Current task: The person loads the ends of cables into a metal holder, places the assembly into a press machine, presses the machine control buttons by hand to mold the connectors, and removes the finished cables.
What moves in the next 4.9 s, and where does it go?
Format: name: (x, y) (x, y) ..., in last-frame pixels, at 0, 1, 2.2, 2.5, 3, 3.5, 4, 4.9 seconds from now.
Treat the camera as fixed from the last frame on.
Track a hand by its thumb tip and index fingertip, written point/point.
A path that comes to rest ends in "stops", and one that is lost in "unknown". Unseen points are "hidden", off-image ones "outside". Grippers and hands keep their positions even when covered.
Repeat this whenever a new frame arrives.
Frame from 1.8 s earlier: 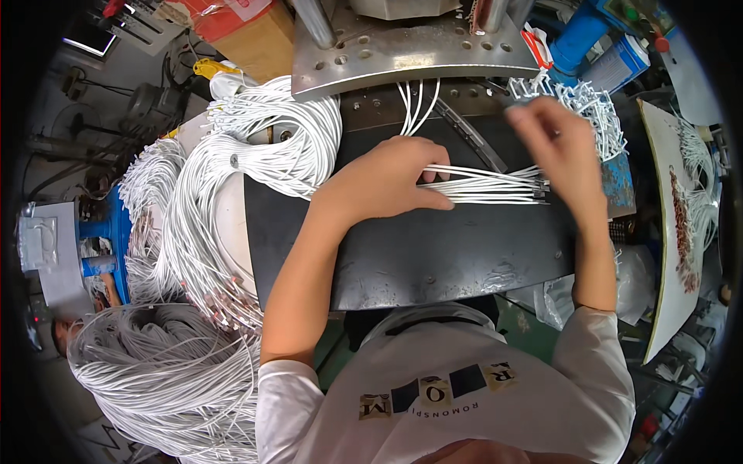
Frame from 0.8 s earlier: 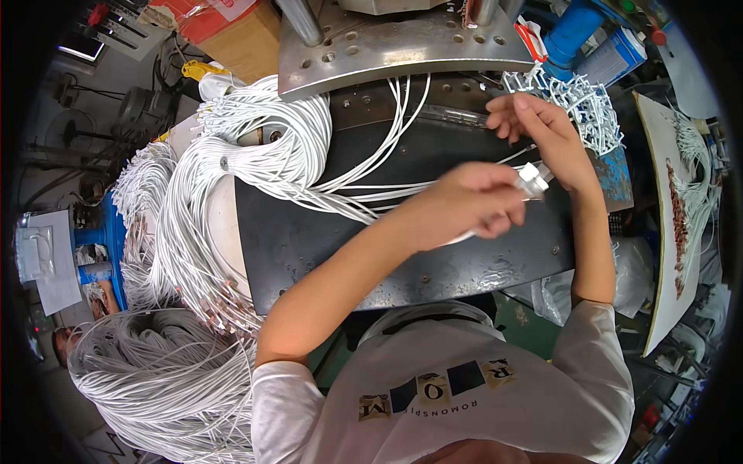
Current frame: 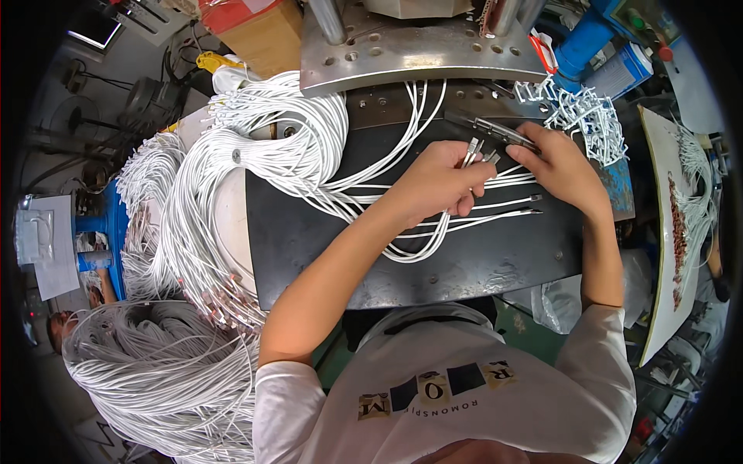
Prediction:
metal holder bar: (492, 130) (481, 109) (483, 117) (487, 114) (495, 123) (495, 143) (495, 143) (484, 139)
set of four white cables: (421, 117) (421, 117) (421, 117) (421, 117) (421, 117) (430, 89) (414, 79) (334, 109)
set of four white cables: (459, 191) (469, 177) (472, 171) (476, 169) (484, 172) (493, 187) stops
left hand: (494, 172)/(487, 179) (493, 143)/(483, 158) (486, 142)/(478, 154) (477, 124)/(478, 143) (478, 139)/(472, 152) (447, 91)/(440, 92) (429, 96)/(424, 110) (387, 131)/(382, 123)
right hand: (522, 150)/(528, 144) (506, 130)/(492, 116) (501, 143)/(495, 122) (508, 137)/(501, 120) (516, 145)/(512, 124) (475, 60)/(472, 48) (458, 48)/(457, 25) (522, 142)/(529, 134)

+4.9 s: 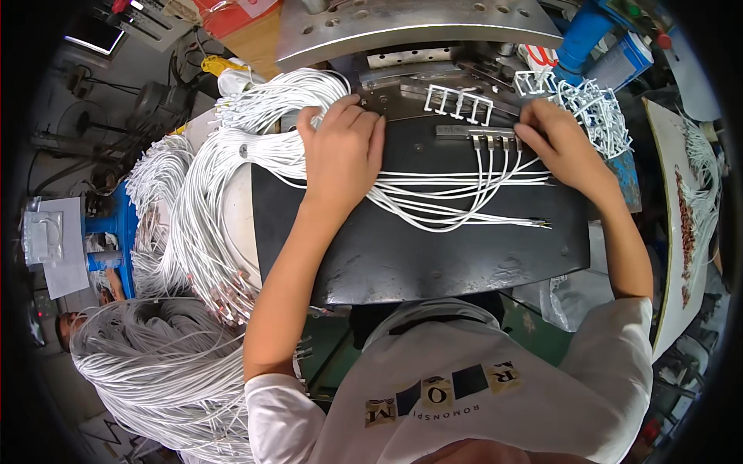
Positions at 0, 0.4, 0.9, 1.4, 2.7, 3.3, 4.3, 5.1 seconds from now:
set of four white cables: (493, 180) (482, 170) (426, 119) (423, 104) stops
set of four white cables: hidden hidden (485, 198) (485, 198) (485, 198) (485, 198) (495, 181) (475, 199)
white plastic molding runner: (459, 104) (459, 104) (459, 104) (459, 104) (459, 104) (459, 104) (557, 84) hidden
left hand: (388, 128)/(382, 120) (509, 175)/(502, 159) (448, 73)/(435, 86) (426, 72)/(410, 46) (333, 295)/(343, 247) (373, 274)/(377, 218) (430, 177)/(432, 170) (517, 187)/(523, 194)
right hand: (524, 135)/(531, 128) (523, 122)/(526, 113) (467, 37)/(461, 29) (440, 75)/(439, 61) (553, 269)/(528, 233) (530, 219)/(528, 179) (561, 86)/(566, 74) (543, 94)/(503, 101)

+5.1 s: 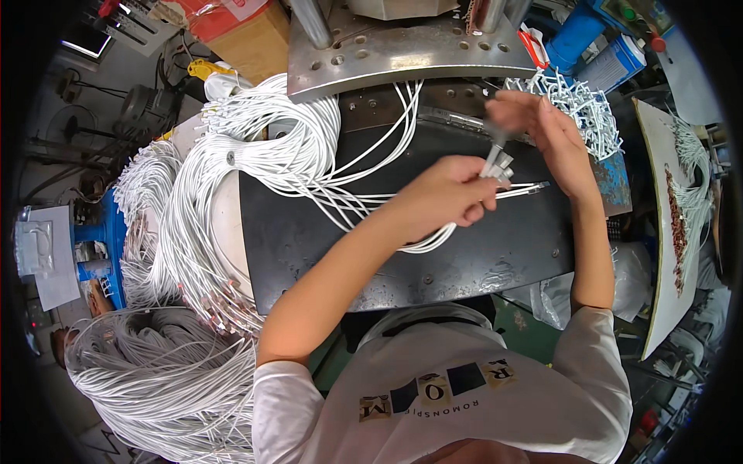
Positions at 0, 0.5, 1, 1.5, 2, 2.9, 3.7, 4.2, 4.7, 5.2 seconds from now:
metal holder bar: (470, 123) (475, 123) (473, 108) (459, 108) (471, 108) (473, 109) (478, 112) (471, 135) (479, 136) (479, 136)
set of four white cables: (410, 113) (410, 113) (410, 113) (410, 113) (410, 113) (410, 113) (410, 113) (410, 113) (414, 88) (439, 114)
set of four white cables: (464, 203) (454, 193) (451, 188) (458, 184) (458, 175) (464, 173) (471, 171) (481, 179) stops
left hand: (507, 191)/(513, 198) (494, 164)/(487, 173) (490, 159)/(487, 166) (486, 145)/(489, 159) (481, 138)/(477, 153) (472, 129)/(467, 146) (461, 123)/(472, 137) (431, 93)/(408, 80) (432, 89)/(433, 102) (413, 137)/(416, 150)
right hand: (534, 97)/(492, 104) (509, 137)/(511, 122) (504, 133)/(491, 119) (496, 120)/(473, 112) (493, 124)/(479, 110) (493, 132)/(485, 111) (498, 129)/(491, 115) (500, 140)/(496, 129) (464, 45)/(458, 28) (476, 42)/(473, 27)

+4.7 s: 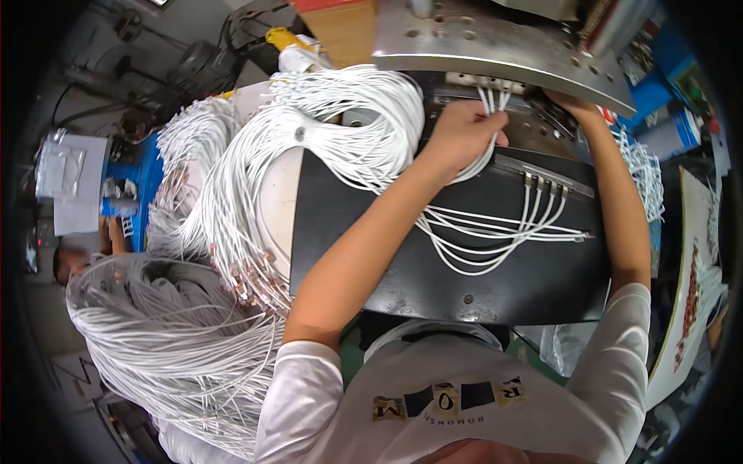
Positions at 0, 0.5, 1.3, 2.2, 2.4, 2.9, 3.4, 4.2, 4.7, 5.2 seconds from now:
metal holder bar: hidden (502, 102) (529, 135) stops
set of four white cables: (493, 114) (530, 151) hidden hidden hidden hidden hidden hidden hidden hidden
set of four white cables: (535, 216) (535, 216) (535, 216) (499, 139) (488, 126) stops
left hand: (507, 117)/(504, 130) (491, 163)/(489, 175) (532, 225)/(535, 207) (515, 110)/(502, 106) (488, 100)/(476, 75) (495, 139)/(486, 96) (378, 296)/(389, 248) (384, 324)/(369, 275) (76, 328)/(71, 336) (64, 299)/(72, 290)
right hand: (537, 79)/(534, 60) (547, 77)/(547, 63) (574, 184)/(578, 176) (536, 76)/(537, 55) (510, 101)/(506, 78) (523, 141)/(518, 108) (564, 306)/(554, 269) (548, 302)/(543, 256) (431, 300)/(397, 274) (491, 280)/(478, 259)

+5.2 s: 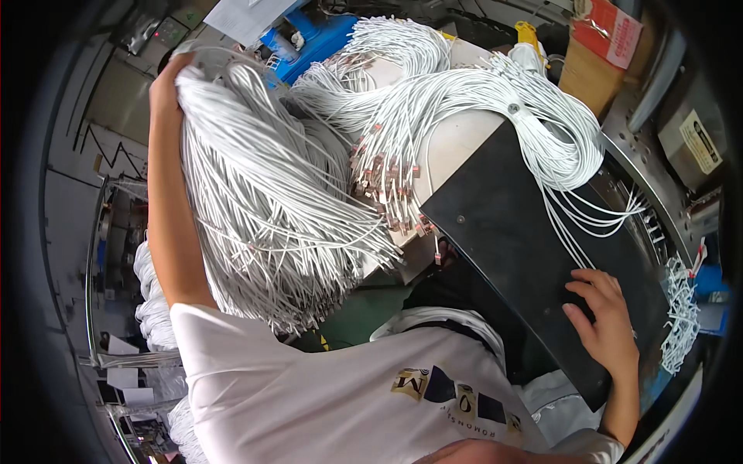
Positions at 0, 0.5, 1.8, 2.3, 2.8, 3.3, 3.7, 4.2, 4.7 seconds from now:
metal holder bar: (649, 237) (649, 237) (649, 237) (649, 237) (649, 237) (649, 237) (646, 229) (648, 265) (648, 265)
set of four white cables: hidden hidden hidden (616, 261) (612, 260) (623, 297) (628, 294) (626, 342) (620, 281)
large tied bundle of white cables: (238, 157) (193, 152) (521, 208) (534, 212) stops
white plastic molding runner: (656, 234) (656, 234) (656, 234) (656, 234) (656, 234) (656, 234) (652, 227) (691, 301) hidden
left hand: (190, 55)/(201, 57) (89, 78)/(139, 20) (466, 128)/(456, 131) (488, 153)/(464, 159) (603, 340)/(627, 323) (609, 282)/(608, 275) (615, 279)/(617, 270) (621, 339)/(611, 337) (636, 287)/(635, 296)
right hand: (570, 313)/(575, 290) (324, 253)/(318, 76) (612, 310)/(627, 300) (637, 289)/(645, 276) (634, 291)/(639, 282) (644, 310)/(645, 307) (648, 237)/(653, 234) (703, 302)/(703, 293) (677, 281)/(667, 256)

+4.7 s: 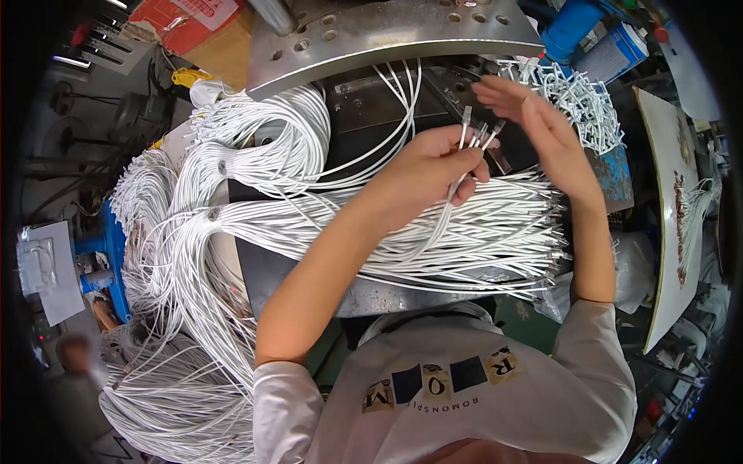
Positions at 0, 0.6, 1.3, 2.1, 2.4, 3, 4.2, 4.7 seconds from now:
metal holder bar: (459, 110) (471, 107) (484, 106) (449, 99) (458, 95) (468, 90) (471, 99) (488, 125)
set of four white cables: (461, 168) (454, 184) (452, 178) (454, 168) (453, 164) (458, 160) (464, 159) (490, 178)
left hand: (485, 155)/(496, 156) (489, 162)/(478, 170) (485, 149)/(478, 161) (482, 138)/(482, 148) (473, 128)/(467, 135) (462, 115)/(463, 125) (465, 116)/(460, 124) (427, 112)/(396, 91)
right hand: (525, 95)/(489, 82) (493, 131)/(500, 119) (504, 137)/(491, 123) (492, 105)/(468, 96) (486, 120)/(471, 98) (493, 115)/(484, 93) (497, 120)/(490, 98) (509, 134)/(502, 117)

